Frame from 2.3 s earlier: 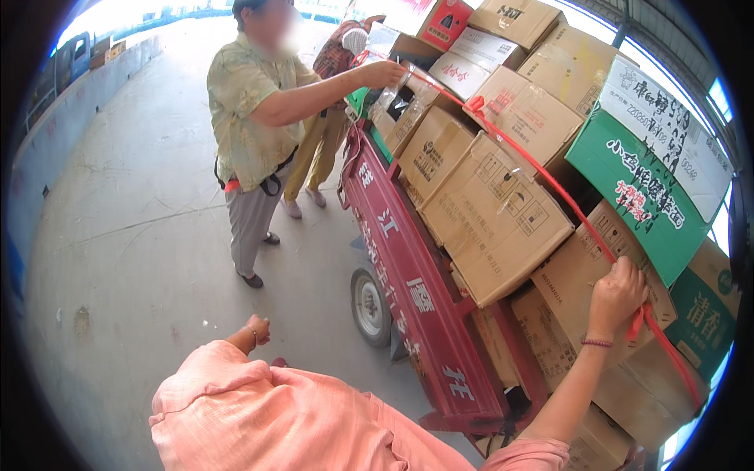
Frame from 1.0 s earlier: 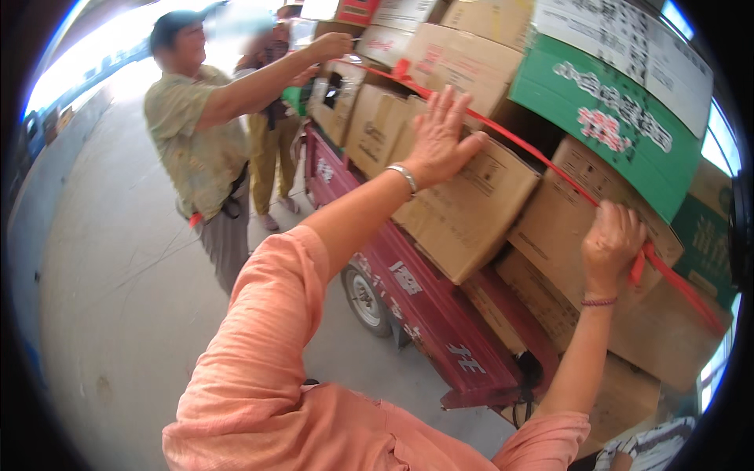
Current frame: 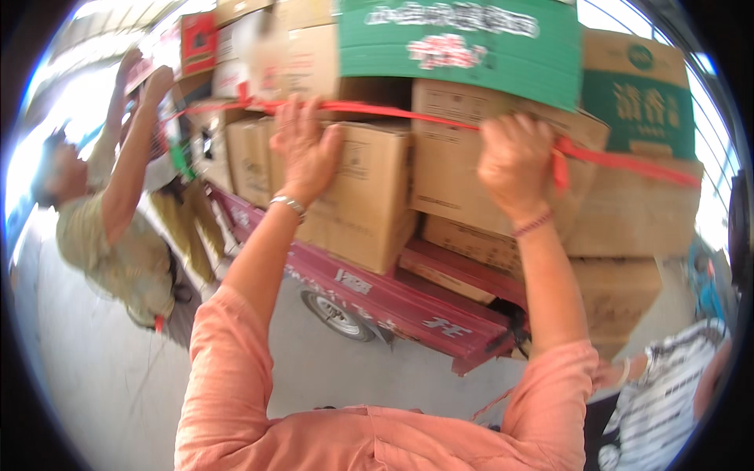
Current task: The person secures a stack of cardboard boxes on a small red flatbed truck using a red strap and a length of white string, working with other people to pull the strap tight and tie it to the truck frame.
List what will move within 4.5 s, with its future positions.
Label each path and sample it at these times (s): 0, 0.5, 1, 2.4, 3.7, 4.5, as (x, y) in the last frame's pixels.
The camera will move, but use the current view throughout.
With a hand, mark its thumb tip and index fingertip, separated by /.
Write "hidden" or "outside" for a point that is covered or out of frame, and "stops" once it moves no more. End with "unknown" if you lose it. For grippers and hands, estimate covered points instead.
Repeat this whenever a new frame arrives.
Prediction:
red strap: (353, 107) (344, 106) (339, 104) (347, 103) (331, 91) (323, 65)
right hand: (495, 141)/(492, 142) (494, 129)/(488, 130) (495, 125)/(490, 126) (495, 129)/(489, 135) (493, 124)/(489, 125) (503, 101)/(501, 85)

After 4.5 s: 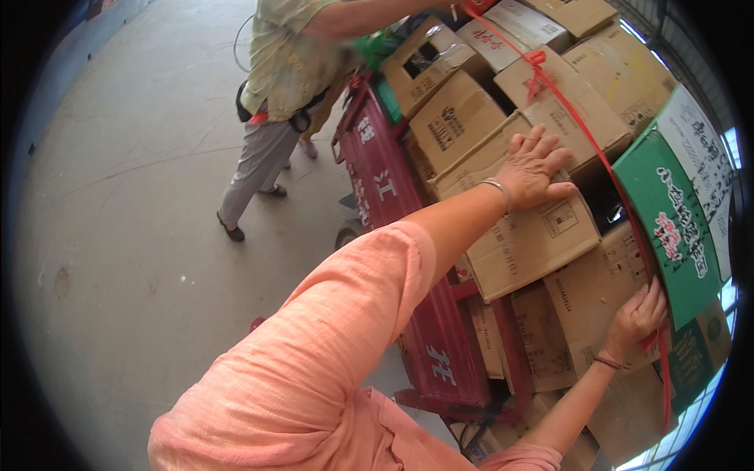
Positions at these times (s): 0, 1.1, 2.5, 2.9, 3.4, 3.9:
red strap: (589, 135) (616, 142) (589, 184) (580, 192) (589, 180) (582, 139)
right hand: (648, 284)/(656, 274) (689, 322)/(702, 320) (643, 355)/(655, 354) (647, 354)/(671, 345) (647, 353)/(662, 344) (647, 367)/(665, 373)

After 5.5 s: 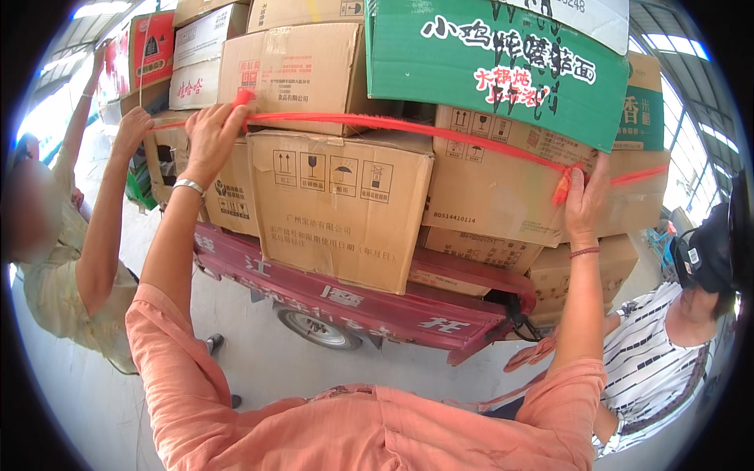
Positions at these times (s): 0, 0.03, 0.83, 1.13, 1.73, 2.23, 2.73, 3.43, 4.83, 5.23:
red strap: (336, 119) (336, 119) (341, 117) (363, 115) (373, 105) (386, 127) (354, 119) (322, 117) (263, 128) (263, 128)
white string: (141, 82) (141, 82) (141, 82) (141, 82) (141, 82) (141, 82) (141, 82) (141, 82) (202, 231) (212, 224)
left hand: (238, 111)/(238, 114) (245, 110)/(245, 112) (278, 117)/(274, 103) (284, 118)/(283, 105) (342, 140)/(325, 96) (372, 182)/(347, 117) (370, 165)/(354, 120) (316, 129)/(316, 121) (219, 247)/(225, 249) (220, 251)/(223, 248)
right hand: (577, 168)/(599, 145) (576, 167)/(599, 144) (577, 150)/(598, 129) (576, 152)/(600, 128) (595, 155)/(604, 142) (590, 162)/(588, 175) (599, 156)/(605, 142) (450, 188)/(452, 157) (235, 267)/(237, 257) (229, 236)/(232, 235)

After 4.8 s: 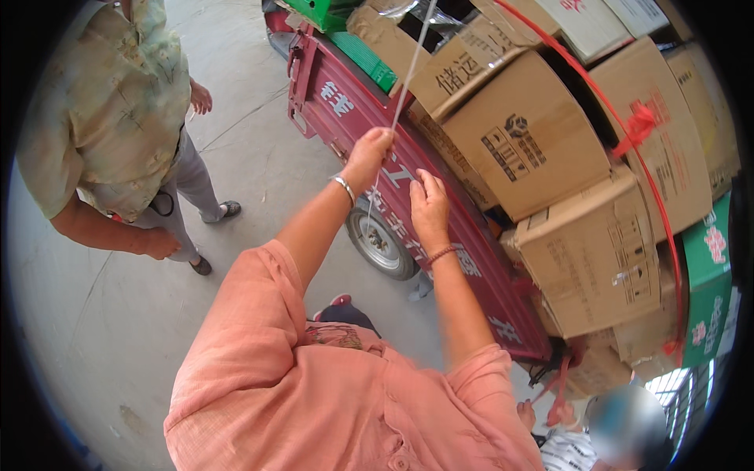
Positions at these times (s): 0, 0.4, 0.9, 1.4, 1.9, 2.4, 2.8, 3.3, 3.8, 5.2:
white string: (398, 108) (405, 108) (421, 131) (434, 149) (434, 163) (422, 135) (395, 110) (380, 121) (429, 106) (418, 100)
left hand: (391, 133)/(396, 139) (375, 131)/(376, 127) (398, 107)/(409, 104) (401, 113)/(411, 106) (402, 111)/(410, 108) (386, 113)/(392, 115) (348, 135)/(349, 140) (398, 105)/(406, 100) (412, 103)/(416, 100) (405, 94)/(414, 86)
right hand: (413, 180)/(419, 168) (404, 125)/(404, 124) (419, 125)/(427, 124) (427, 131)/(435, 131) (435, 143)/(437, 143) (399, 122)/(397, 123) (395, 110)/(388, 111) (396, 107)/(392, 108) (437, 116)/(441, 113) (412, 99)/(421, 100)

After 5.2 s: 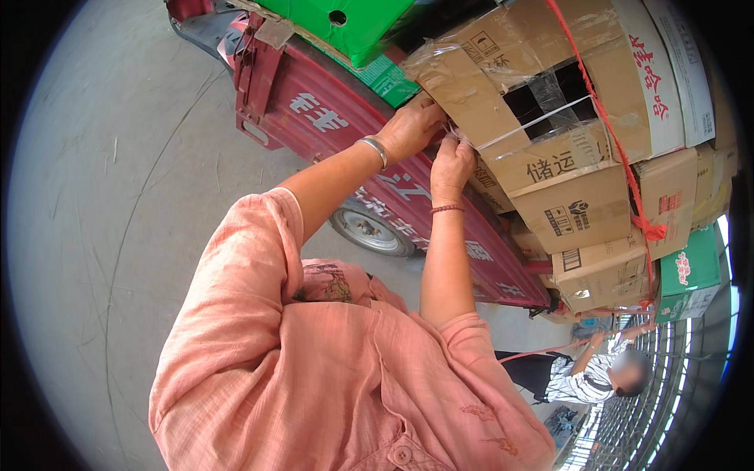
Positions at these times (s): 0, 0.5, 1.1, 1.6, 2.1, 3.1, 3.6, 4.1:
white string: (469, 144) (471, 148) (461, 144) (470, 150) (468, 153) (463, 153) (450, 139) (449, 154)
left hand: (443, 126)/(453, 116) (442, 130)/(454, 120) (438, 134)/(449, 134) (448, 135)/(456, 127) (447, 137)/(451, 137) (445, 139)/(445, 107) (432, 152)/(433, 137) (445, 142)/(456, 132)
right hand: (451, 131)/(453, 125) (451, 133)/(447, 130) (432, 143)/(438, 143) (444, 137)/(442, 137) (439, 141)/(435, 145) (410, 152)/(416, 153) (419, 165)/(413, 166) (444, 176)/(441, 175)

